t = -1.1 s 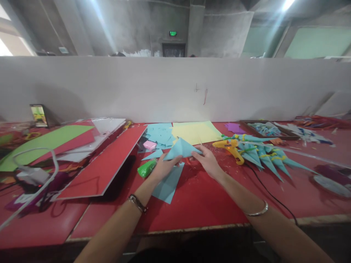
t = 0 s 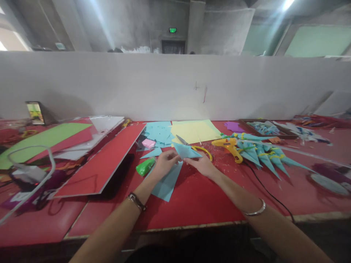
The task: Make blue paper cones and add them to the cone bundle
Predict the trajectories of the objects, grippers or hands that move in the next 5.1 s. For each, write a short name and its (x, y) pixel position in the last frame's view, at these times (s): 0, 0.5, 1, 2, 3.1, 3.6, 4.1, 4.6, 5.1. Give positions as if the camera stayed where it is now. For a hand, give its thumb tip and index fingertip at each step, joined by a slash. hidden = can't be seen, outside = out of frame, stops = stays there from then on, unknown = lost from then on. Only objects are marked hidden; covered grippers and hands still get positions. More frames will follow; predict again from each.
left hand: (182, 156)/(181, 160) (184, 159)/(183, 161) (182, 161)/(183, 163) (171, 157)/(177, 150) (174, 149)/(174, 149) (179, 154)/(173, 151) (181, 153)/(179, 160) (182, 154)/(181, 164) (184, 157)/(180, 162)
right hand: (184, 159)/(184, 160) (186, 157)/(182, 156) (184, 160)/(185, 161) (196, 159)/(183, 154) (188, 154)/(184, 152) (188, 153)/(187, 151) (190, 153)/(197, 138) (185, 155)/(185, 157) (184, 156)/(181, 154)

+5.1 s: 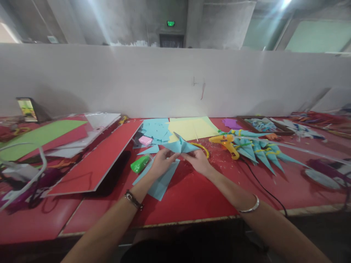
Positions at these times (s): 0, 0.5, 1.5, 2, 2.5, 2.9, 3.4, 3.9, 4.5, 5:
light blue creased origami paper: (180, 146) (179, 155) (173, 155) (174, 155) (175, 158) (176, 160) (181, 149) (173, 146) (176, 147) (179, 149)
left hand: (180, 154)/(176, 159) (184, 165)/(184, 162) (178, 152)/(175, 163) (179, 151)/(179, 155) (179, 152)/(183, 154) (181, 154)/(184, 155) (182, 155)/(176, 163) (169, 144)/(163, 156) (173, 145)/(167, 157) (174, 148)/(170, 159)
right hand: (180, 153)/(178, 151) (177, 160)/(177, 161) (181, 153)/(180, 157) (181, 154)/(184, 163) (178, 157)/(178, 165) (178, 159)/(179, 164) (181, 154)/(181, 155) (179, 157)/(177, 162) (180, 156)/(179, 165) (178, 162)/(181, 141)

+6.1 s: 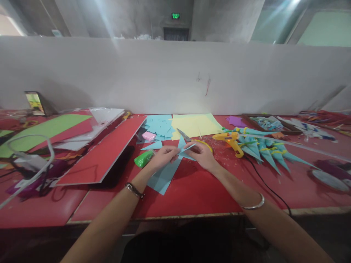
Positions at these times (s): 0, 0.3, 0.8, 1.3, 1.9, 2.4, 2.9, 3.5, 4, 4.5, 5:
left hand: (180, 149)/(175, 160) (181, 149)/(178, 161) (183, 151)/(179, 160) (183, 151)/(176, 160) (181, 148)/(179, 156) (179, 146)/(177, 157) (185, 152)/(183, 163) (183, 153)/(181, 162) (182, 151)/(180, 160) (180, 147)/(175, 161) (182, 149)/(172, 157)
right hand: (185, 151)/(184, 150) (185, 151)/(183, 150) (186, 149)/(186, 140) (185, 148)/(186, 155) (188, 146)/(182, 145) (184, 153)/(180, 151) (185, 150)/(188, 152) (184, 151)/(184, 155) (185, 148)/(186, 156) (186, 147)/(188, 155) (182, 155)/(185, 162)

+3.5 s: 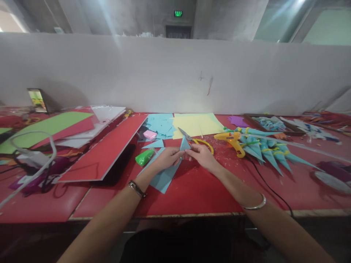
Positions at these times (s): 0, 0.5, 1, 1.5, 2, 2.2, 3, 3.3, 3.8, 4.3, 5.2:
light blue creased origami paper: (185, 145) (183, 144) (185, 142) (180, 146) (171, 141) (162, 141) (167, 153) (161, 156) stops
light blue rectangular paper sheet: (164, 173) (164, 173) (164, 173) (164, 173) (164, 173) (165, 171) (161, 169) (171, 176) (190, 182) (187, 182) (184, 178)
left hand: (185, 152)/(182, 161) (183, 150)/(181, 159) (182, 146)/(176, 160) (183, 148)/(173, 156) (168, 137)/(167, 147) (161, 134)/(162, 143) (165, 155)/(162, 162) (159, 157)/(156, 162) (168, 166)/(170, 154) (175, 183)/(178, 167) (175, 191)/(179, 168)
right hand: (185, 150)/(185, 154) (187, 147)/(187, 155) (188, 146)/(189, 154) (183, 154)/(186, 161) (171, 185)/(165, 164) (171, 194)/(164, 171) (168, 175)/(167, 176) (181, 181)/(178, 182) (205, 186)/(194, 187) (198, 184)/(198, 189) (200, 188)/(196, 191)

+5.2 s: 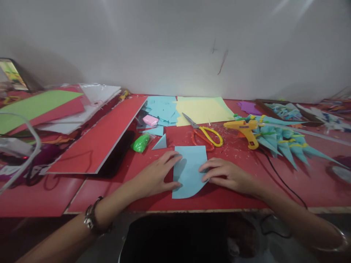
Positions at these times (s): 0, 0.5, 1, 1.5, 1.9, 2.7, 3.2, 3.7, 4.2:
light blue rectangular paper sheet: (190, 171) (185, 168) (186, 167) (186, 167) (185, 167) (186, 166) (184, 166) (187, 163) (188, 164)
left hand: (180, 184)/(184, 159) (177, 179)/(178, 155) (181, 180)/(179, 157) (179, 180)/(179, 156) (179, 181)/(177, 154) (176, 188)/(182, 169) (176, 195)/(184, 167) (175, 195)/(183, 169) unknown
right hand: (209, 182)/(203, 184) (187, 167)/(191, 169) (183, 163)/(189, 164) (181, 160)/(187, 162) (180, 159)/(186, 161) (180, 158)/(186, 161) (184, 160)/(184, 156) (192, 204)/(176, 193) (206, 178)/(194, 173)

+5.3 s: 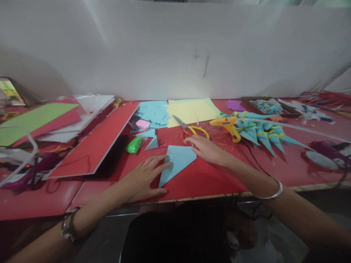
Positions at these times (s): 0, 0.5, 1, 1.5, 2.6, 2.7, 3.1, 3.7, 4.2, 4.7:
light blue rectangular paper sheet: (177, 161) (180, 158) (182, 171) (184, 174) (187, 173) (187, 173) (187, 172) stops
left hand: (166, 190)/(172, 164) (165, 172)/(173, 154) (160, 160)/(167, 143) (175, 182)/(181, 161) (177, 186)/(175, 188) (177, 184)/(173, 187) (176, 181)/(165, 185) (170, 193)/(187, 186) (158, 195)/(172, 186) (154, 196)/(169, 187)
right hand: (193, 148)/(184, 144) (201, 153)/(186, 149) (197, 183)/(185, 152) (198, 174)/(196, 175) (193, 183)/(195, 184) (191, 181)/(197, 182) (191, 176)/(199, 180) (191, 173)/(198, 176) (193, 181)/(178, 177) (197, 188)/(186, 184)

